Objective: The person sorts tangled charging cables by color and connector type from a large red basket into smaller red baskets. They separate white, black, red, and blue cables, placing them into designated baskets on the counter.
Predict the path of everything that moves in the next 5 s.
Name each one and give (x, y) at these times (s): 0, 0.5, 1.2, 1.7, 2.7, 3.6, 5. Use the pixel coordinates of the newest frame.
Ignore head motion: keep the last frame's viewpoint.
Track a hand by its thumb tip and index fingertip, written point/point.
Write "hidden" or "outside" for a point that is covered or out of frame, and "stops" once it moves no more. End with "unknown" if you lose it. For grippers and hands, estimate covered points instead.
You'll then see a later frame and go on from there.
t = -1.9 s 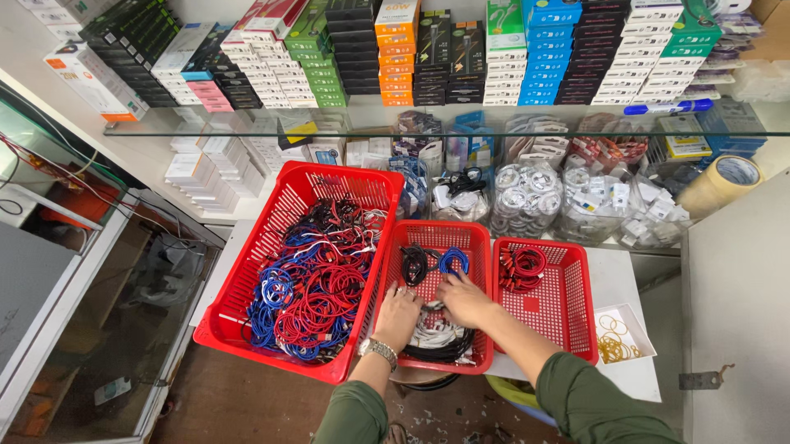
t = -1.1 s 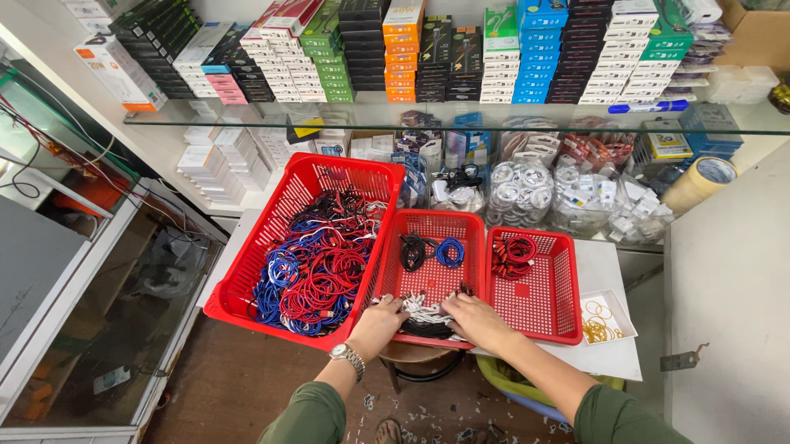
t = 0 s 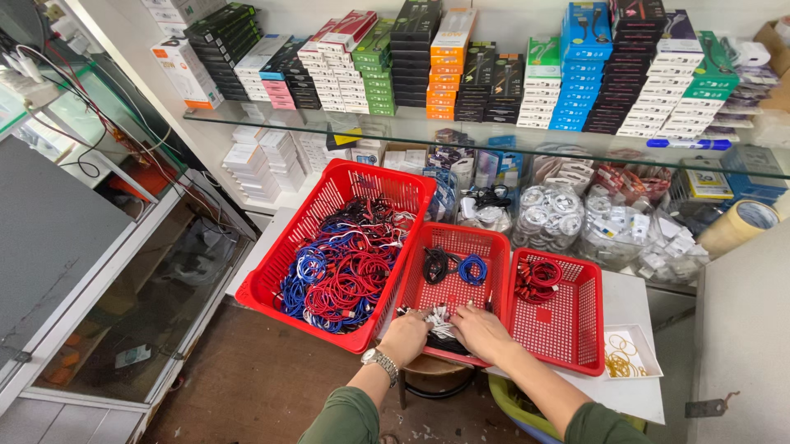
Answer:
bundle of white and black cables: (442, 331) (407, 315) stops
bunch of short red and black cables: hidden hidden hidden hidden (338, 214) (328, 226) (311, 189)
left hand: (424, 330)/(428, 326) (393, 279)/(399, 275) (326, 247)/(334, 246) (330, 224)/(337, 222) (317, 191)/(331, 196) (319, 227)/(316, 236) (307, 181)/(315, 182)
right hand: (454, 332)/(456, 324) (412, 270)/(411, 264) (387, 247)/(392, 244) (401, 222)/(403, 216) (350, 221)/(350, 219) (349, 223)/(348, 221) (326, 194)/(327, 190)

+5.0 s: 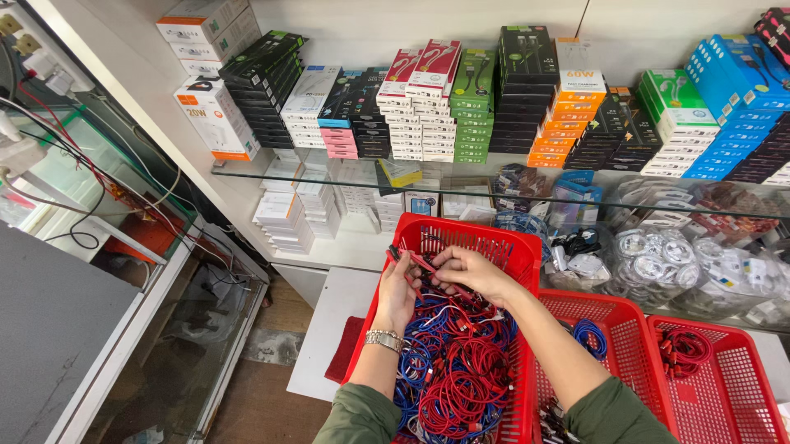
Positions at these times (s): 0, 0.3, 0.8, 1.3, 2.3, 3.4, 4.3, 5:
bunch of short red and black cables: (411, 263) (403, 278) (414, 273) (389, 281) (429, 283) (415, 264) (390, 280) (395, 279)
left hand: (402, 251)/(410, 251) (398, 265)/(411, 271) (415, 263)/(425, 270) (393, 274)/(397, 273) (453, 299)/(451, 292) (416, 258)/(425, 259) (387, 264)/(395, 274) (395, 267)/(402, 278)
right hand: (439, 273)/(434, 265) (471, 254)/(467, 248) (423, 252)/(420, 248) (449, 264)/(447, 259) (444, 276)/(438, 283) (444, 246)/(446, 237) (465, 276)/(460, 279) (455, 280)/(461, 278)

